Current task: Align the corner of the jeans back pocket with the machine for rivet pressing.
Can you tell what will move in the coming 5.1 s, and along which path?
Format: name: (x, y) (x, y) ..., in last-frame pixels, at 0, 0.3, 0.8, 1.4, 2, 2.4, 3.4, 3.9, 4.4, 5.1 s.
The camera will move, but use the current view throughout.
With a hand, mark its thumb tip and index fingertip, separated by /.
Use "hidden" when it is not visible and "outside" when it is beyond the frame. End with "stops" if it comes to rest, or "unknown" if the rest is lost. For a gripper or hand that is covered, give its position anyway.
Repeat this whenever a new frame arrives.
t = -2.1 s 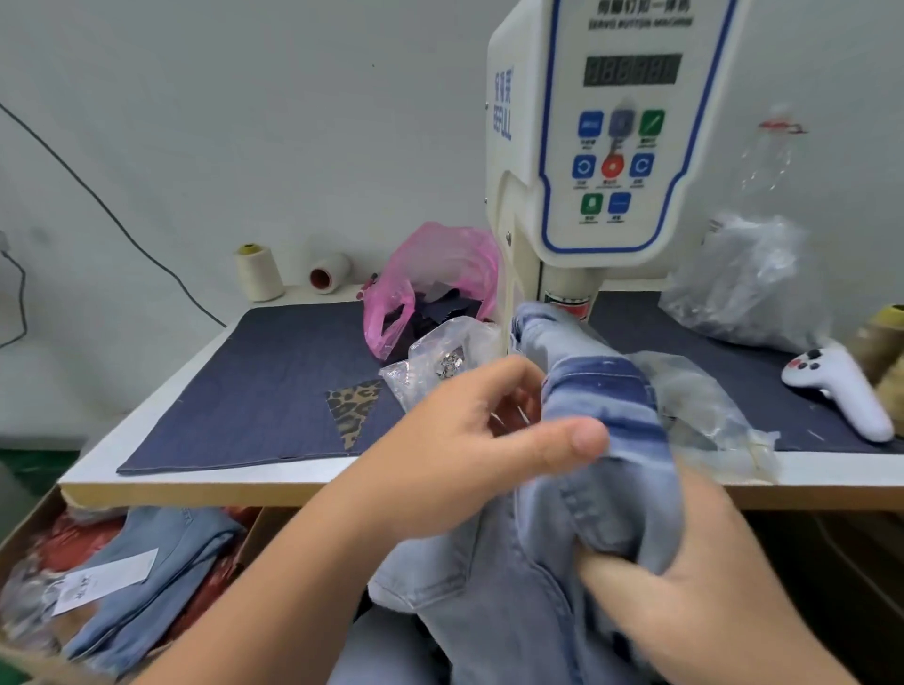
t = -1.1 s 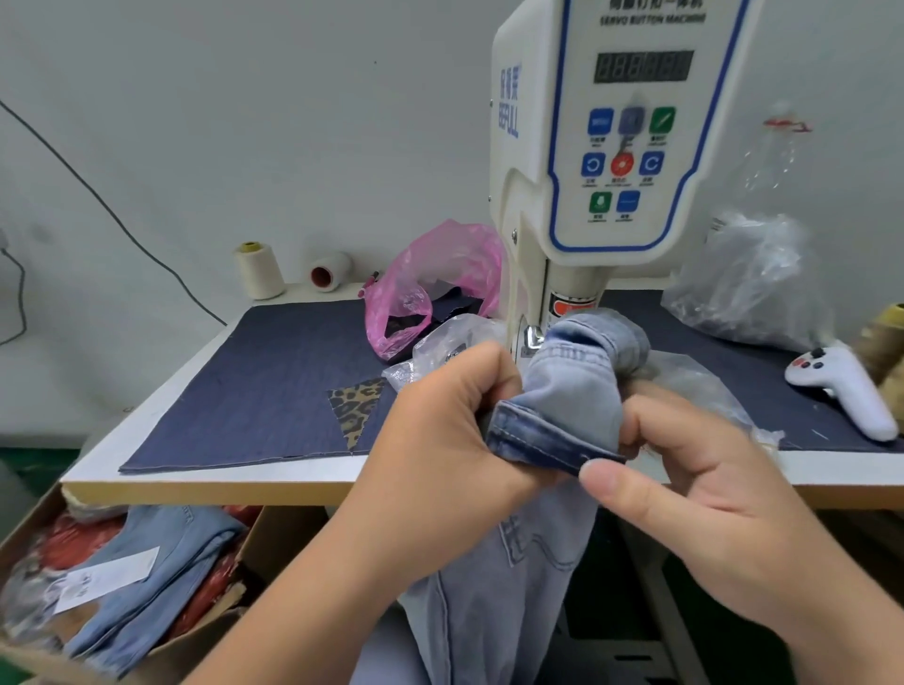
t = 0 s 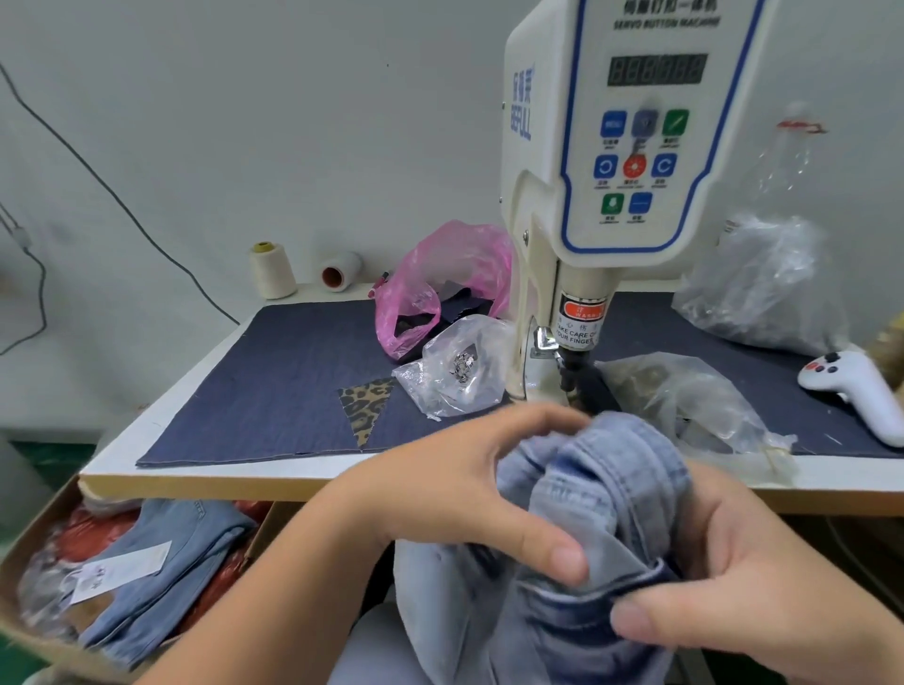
light blue jeans: (544, 565) (589, 568) (562, 565) (563, 511) (549, 500) (550, 502) (530, 521) (529, 518) (547, 516) (465, 527)
left hand: (597, 585)/(606, 432) (562, 554)/(603, 500) (528, 526)/(567, 498) (538, 460)/(549, 448) (530, 418)/(540, 414) (538, 422)/(548, 413) (531, 429)/(547, 413) (529, 441)/(552, 441) (550, 435)/(568, 420) (468, 451)/(479, 450)
right hand: (591, 599)/(539, 447) (617, 581)/(558, 467) (613, 534)/(562, 485) (605, 427)/(597, 398) (597, 402)/(594, 384) (590, 411)/(594, 391) (587, 405)/(558, 395) (589, 458)/(588, 429) (610, 429)/(602, 435) (712, 420)/(686, 433)

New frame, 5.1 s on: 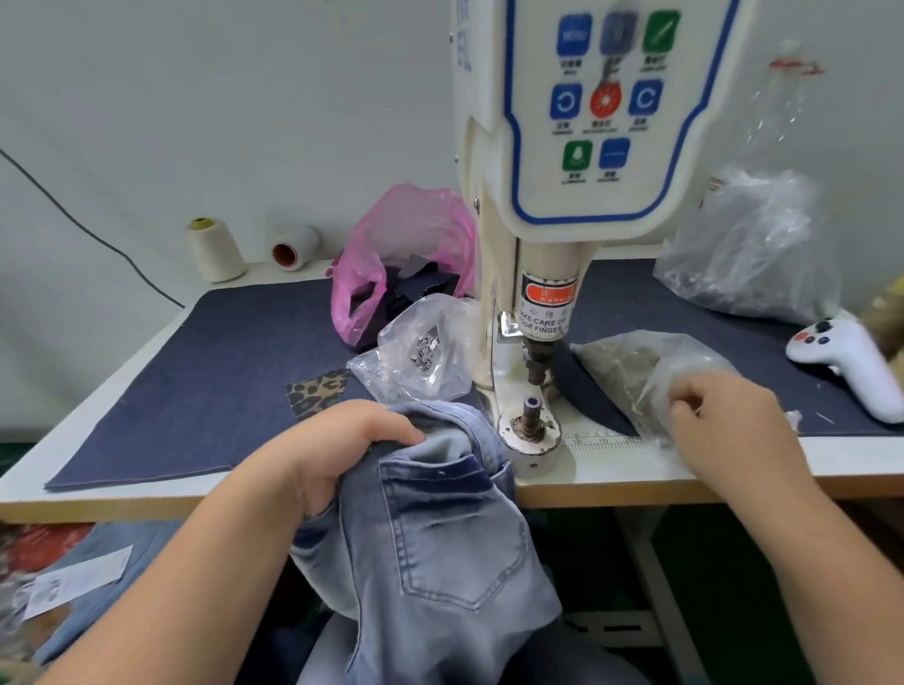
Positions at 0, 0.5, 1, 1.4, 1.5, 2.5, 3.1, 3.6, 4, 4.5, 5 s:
light blue jeans: (424, 544) (434, 530) (436, 530) (434, 532) (435, 532) (439, 531) stops
small brass rivet cap: hidden hidden (555, 413) (542, 423) (542, 422) (536, 400) (529, 389) (530, 388) stops
left hand: (424, 458)/(441, 452) (422, 413)/(405, 414) (421, 412)/(406, 410) (421, 412)/(408, 410) (421, 412)/(408, 410) (423, 415)/(412, 410) (423, 415)/(407, 412) (424, 416)/(414, 415) (423, 416)/(413, 411) (424, 416)/(411, 422) (423, 416)/(411, 421)
right hand: (698, 406)/(670, 421) (688, 416)/(678, 431) (559, 420)/(548, 427) (542, 423)/(534, 427) (542, 422)/(538, 429) (537, 400)/(530, 390) (534, 396)/(536, 385) (534, 402)/(539, 389) (525, 393)/(546, 376) (531, 399)/(551, 377) (556, 408)/(570, 383)

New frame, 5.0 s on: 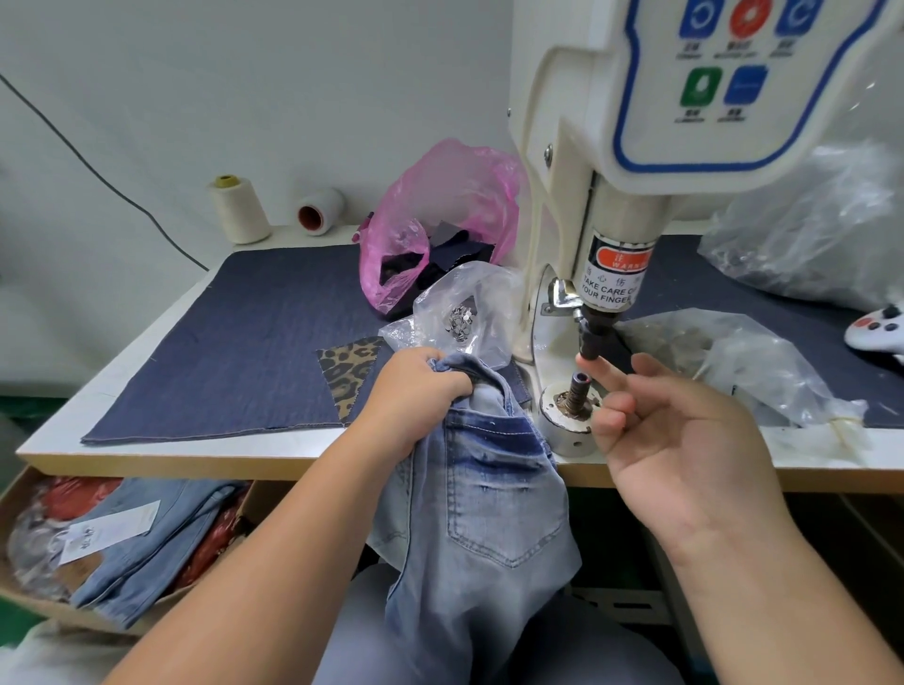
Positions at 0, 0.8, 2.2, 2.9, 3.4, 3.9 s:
light blue jeans: (476, 511) (484, 519) (541, 484) (554, 471) (562, 475) (569, 475)
left hand: (461, 389)/(449, 393) (486, 408)/(505, 398) (562, 400)/(560, 379) (557, 389)/(555, 364) (563, 388)/(564, 372) (566, 377)/(569, 361)
right hand: (612, 385)/(629, 359) (573, 455)/(565, 406) (612, 359)/(592, 340) (609, 416)/(596, 357) (639, 403)/(606, 355) (631, 386)/(604, 349)

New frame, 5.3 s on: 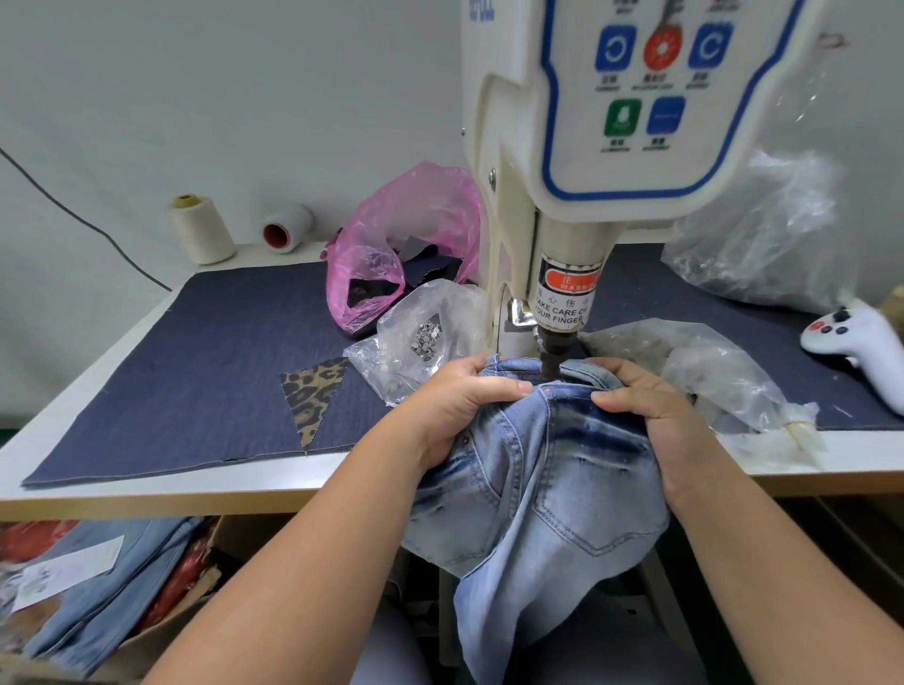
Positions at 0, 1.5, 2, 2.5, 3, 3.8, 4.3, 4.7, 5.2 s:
right hand: (597, 409)/(568, 368) (597, 390)/(578, 362) stops

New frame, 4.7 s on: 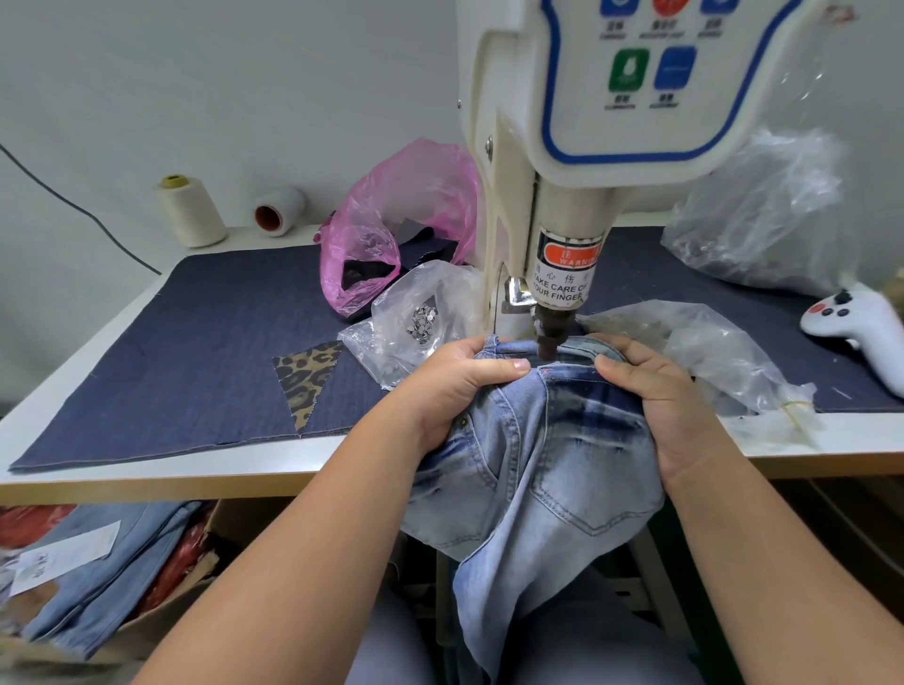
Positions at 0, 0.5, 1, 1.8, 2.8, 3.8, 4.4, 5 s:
light blue jeans: (534, 482) (531, 484) (526, 494) (478, 649) (313, 683) hidden (110, 313) (281, 391)
small brass rivet cap: hidden (542, 374) (543, 393) (522, 508) (374, 443) (335, 178) hidden hidden
left hand: (532, 375)/(534, 353) (526, 373)/(537, 355) (525, 378)/(541, 361) (483, 487)/(531, 436) (371, 458)/(431, 370) (224, 486)/(148, 401) (89, 248)/outside (353, 300)/(302, 243)
right hand: (594, 367)/(576, 339) (592, 367)/(572, 341) (605, 386)/(587, 343) (588, 483)/(577, 413) (392, 650)/(413, 414) (346, 311)/(362, 215) (295, 405)/(317, 316) (511, 488)/(508, 456)

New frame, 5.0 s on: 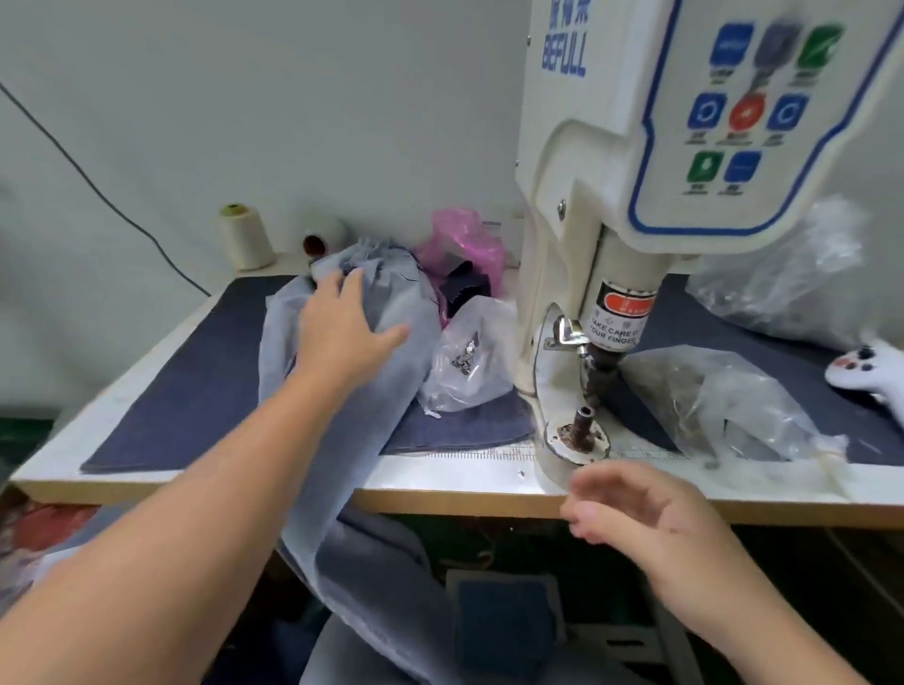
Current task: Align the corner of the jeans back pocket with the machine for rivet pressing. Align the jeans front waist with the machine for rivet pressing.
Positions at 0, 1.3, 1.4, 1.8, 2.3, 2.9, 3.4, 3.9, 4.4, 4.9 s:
light blue jeans: (346, 410) (351, 375) stops
small silver rivet pin: hidden hidden hidden hidden (564, 392) (579, 403) stops
left hand: (403, 328)/(360, 274) (467, 355)/(463, 371) (462, 350)/(463, 359) (473, 328)/(477, 344) (564, 383)/(570, 402) (577, 393)/(584, 407) (571, 394)/(577, 402) (468, 379)/(477, 387) (467, 388)/(474, 398) (466, 389)/(472, 398)
right hand: (560, 515)/(559, 484) (734, 432)/(719, 440) (736, 426)/(730, 440) (757, 424)/(736, 416) (754, 432)/(737, 425) (748, 426)/(734, 424) (752, 428)/(734, 427) (731, 428)/(722, 447) (725, 425)/(723, 440) (721, 440)/(718, 446)

